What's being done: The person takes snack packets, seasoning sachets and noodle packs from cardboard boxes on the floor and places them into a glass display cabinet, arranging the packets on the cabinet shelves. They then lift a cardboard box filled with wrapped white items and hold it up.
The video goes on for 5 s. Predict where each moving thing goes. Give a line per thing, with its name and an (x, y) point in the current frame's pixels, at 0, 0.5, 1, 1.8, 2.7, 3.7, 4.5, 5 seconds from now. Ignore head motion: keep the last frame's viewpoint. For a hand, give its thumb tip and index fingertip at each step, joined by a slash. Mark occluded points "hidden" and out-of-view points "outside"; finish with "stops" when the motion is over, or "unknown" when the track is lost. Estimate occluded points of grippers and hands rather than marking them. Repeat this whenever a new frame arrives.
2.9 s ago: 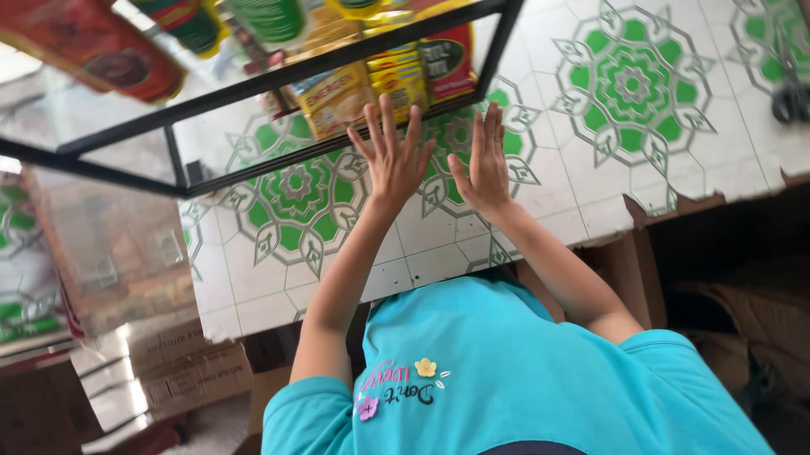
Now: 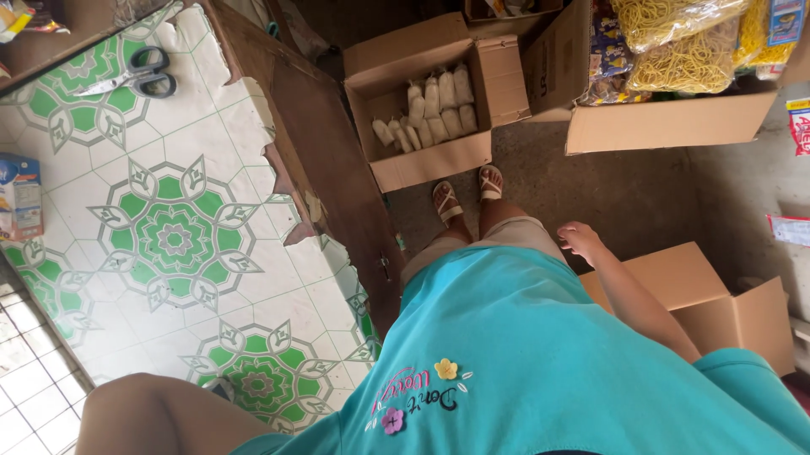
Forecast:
right hand: (560, 230)/(558, 230) (576, 222)/(573, 222) (645, 193)/(639, 194) (646, 151)/(639, 151) (633, 168)/(629, 169) (423, 172)/(421, 170) (510, 173)/(510, 176) (589, 182)/(588, 184)

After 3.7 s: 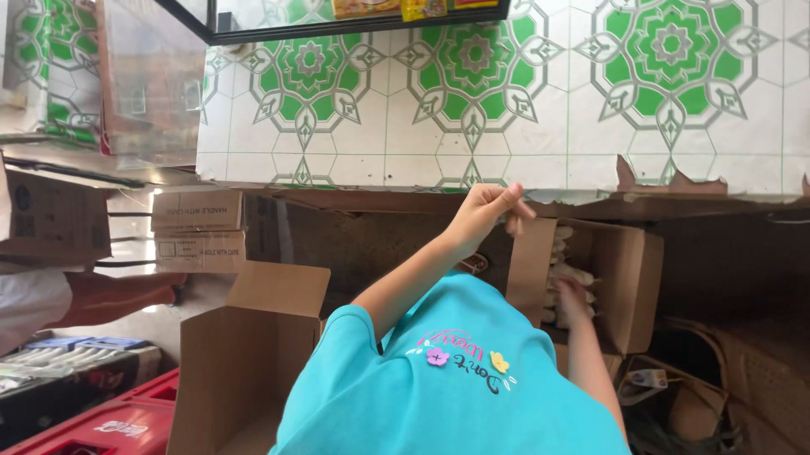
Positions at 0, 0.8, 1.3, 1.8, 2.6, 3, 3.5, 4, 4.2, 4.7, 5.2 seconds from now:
large clear pack of canton noodles: outside outside outside outside outside outside outside (629, 402) (635, 389) (386, 150) (316, 139)
large clear pack of canton noodles: outside outside outside outside outside outside outside outside outside (555, 240) (460, 177)
left hand: (518, 190)/(528, 217) (562, 223)/(574, 223) (658, 404)/(728, 400) outside outside outside (584, 448)/(587, 430) (605, 377)/(616, 373) (637, 372)/(683, 378) (437, 185)/(479, 174) (317, 160)/(342, 143)
right hand: (558, 278)/(556, 275) (512, 346)/(507, 344) (483, 409)/(478, 406) outside outside outside outside outside outside (576, 347)/(575, 355) (471, 226)/(476, 242)

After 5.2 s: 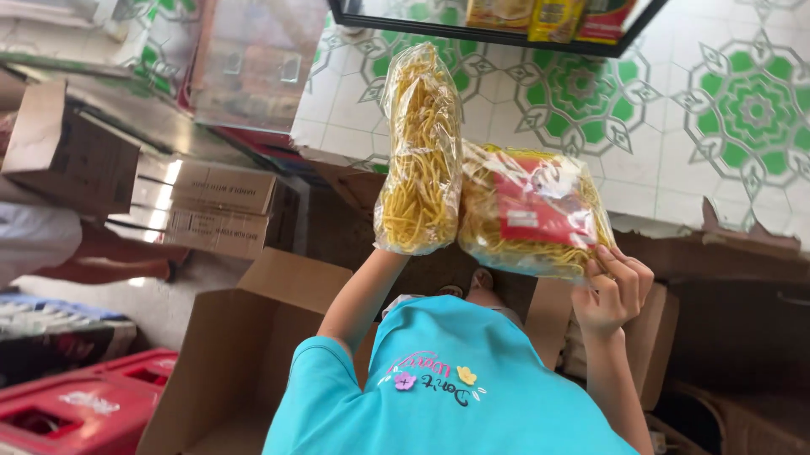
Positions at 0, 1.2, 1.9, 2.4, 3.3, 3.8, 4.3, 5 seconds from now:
large clear pack of canton noodles: (419, 149) (532, 81) outside outside outside outside outside outside
large clear pack of canton noodles: (534, 212) (555, 193) (555, 193) (555, 193) (555, 193) (555, 193) (549, 193) (547, 168)
left hand: (414, 168)/(437, 158) (477, 113)/(466, 106) (364, 21)/(343, 37) (363, 24)/(337, 40) outside outside outside outside
right hand: (586, 255)/(590, 271) (647, 78)/(624, 82) (595, 107)/(575, 96) (572, 112)/(555, 103) (548, 112)/(533, 104) (591, 110)/(581, 100) (599, 154)/(596, 161) (590, 143)/(592, 142)

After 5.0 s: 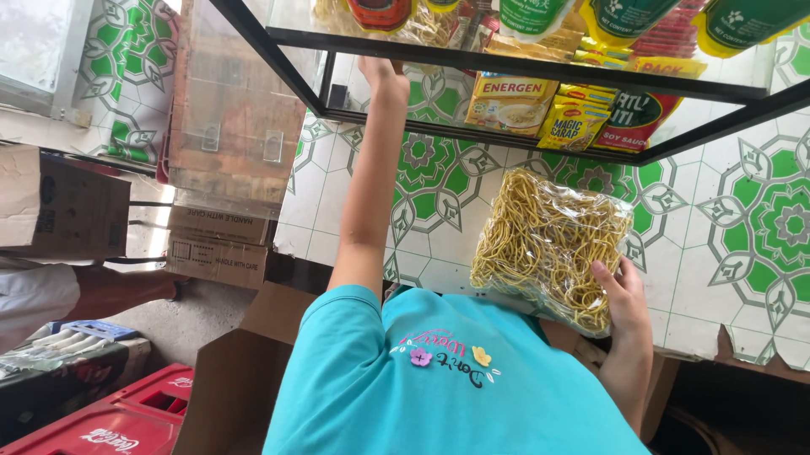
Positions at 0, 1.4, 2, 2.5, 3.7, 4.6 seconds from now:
large clear pack of canton noodles: (386, 23) (379, 42) hidden hidden hidden hidden
large clear pack of canton noodles: (552, 248) (468, 202) (372, 73) (388, 19) (453, 85) hidden
left hand: (377, 31)/(375, 34) (377, 88)/(382, 67) (364, 97)/(361, 83) (377, 1)/outside (599, 364)/(621, 354) outside
right hand: (598, 263)/(601, 248) (520, 214)/(514, 175) (424, 47)/(450, 8) (405, 123)/(420, 63) (599, 384)/(634, 366) outside

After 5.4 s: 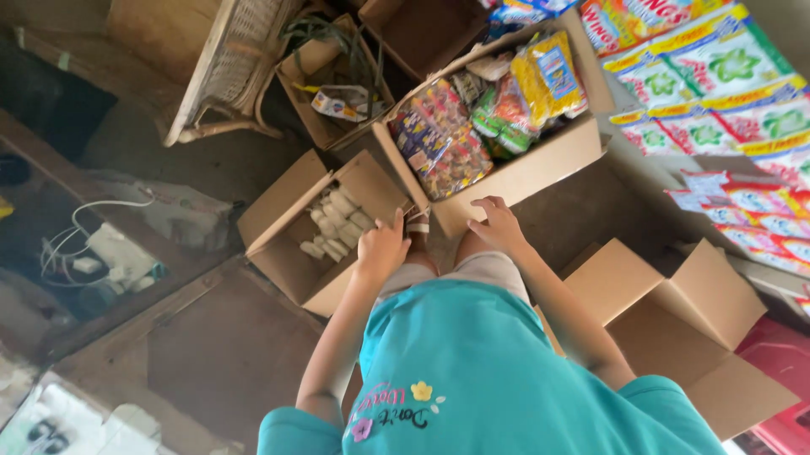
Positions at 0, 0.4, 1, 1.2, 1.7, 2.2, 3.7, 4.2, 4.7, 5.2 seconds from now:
small yellow noodle pack with blue label: (549, 78) (549, 78) (522, 99) (512, 114) (448, 254) outside outside outside outside outside
small yellow noodle pack with blue label: hidden hidden (554, 74) (541, 90) (440, 215) (391, 431) outside outside stops
left hand: (408, 242)/(397, 208) (462, 228)/(447, 204) (479, 188)/(464, 165) (487, 193)/(470, 170) (443, 246)/(436, 236) outside outside outside outside outside
right hand: (471, 222)/(472, 202) (526, 126)/(547, 104) (521, 119)/(539, 100) (515, 125)/(517, 119) (467, 251)/(452, 239) (426, 412)/(411, 425) outside outside outside outside

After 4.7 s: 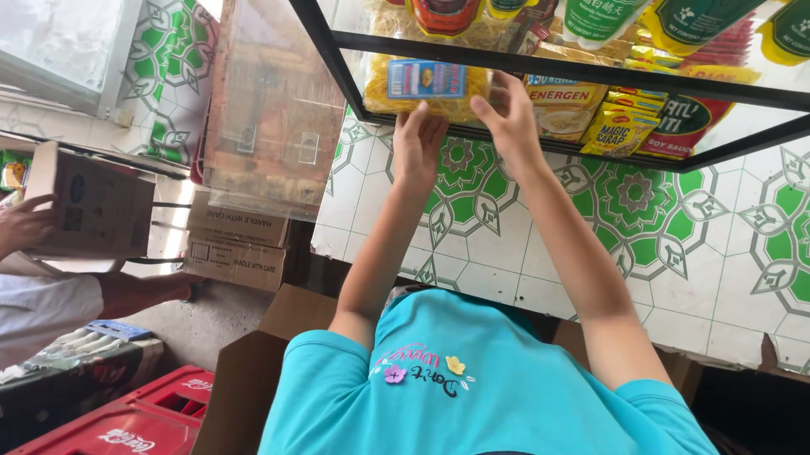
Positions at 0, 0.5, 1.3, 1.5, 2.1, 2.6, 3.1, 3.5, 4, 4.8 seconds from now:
small yellow noodle pack with blue label: (425, 83) (416, 66) (467, 121) stops
left hand: (421, 107)/(419, 97) (416, 102)/(390, 81) (616, 367)/(651, 337) outside outside outside outside outside outside outside
right hand: (474, 100)/(491, 71) (458, 83)/(477, 61) (604, 384)/(612, 372) outside outside outside outside outside outside outside

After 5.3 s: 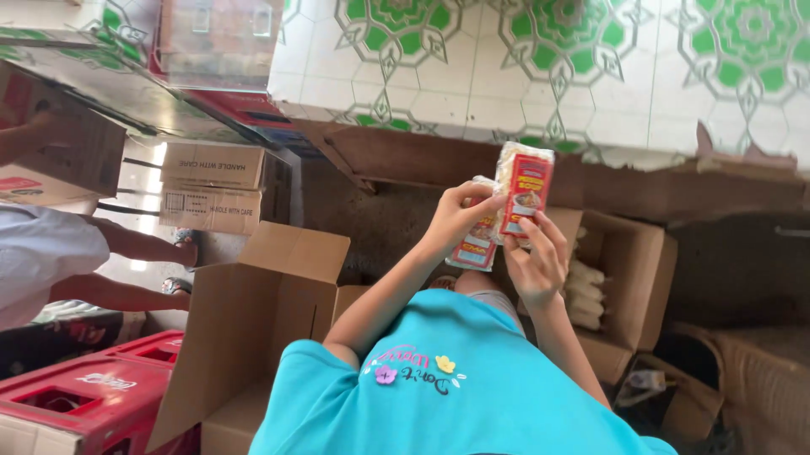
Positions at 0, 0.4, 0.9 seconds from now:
red-label misua soup packet: (476, 230) (479, 128) (443, 75)
red-label misua soup packet: (524, 192) (508, 59) outside
left hand: (501, 204)/(503, 202) (479, 95)/(490, 89) (428, 50)/(433, 40)
right hand: (508, 232)/(513, 242) (515, 98)/(534, 94) outside

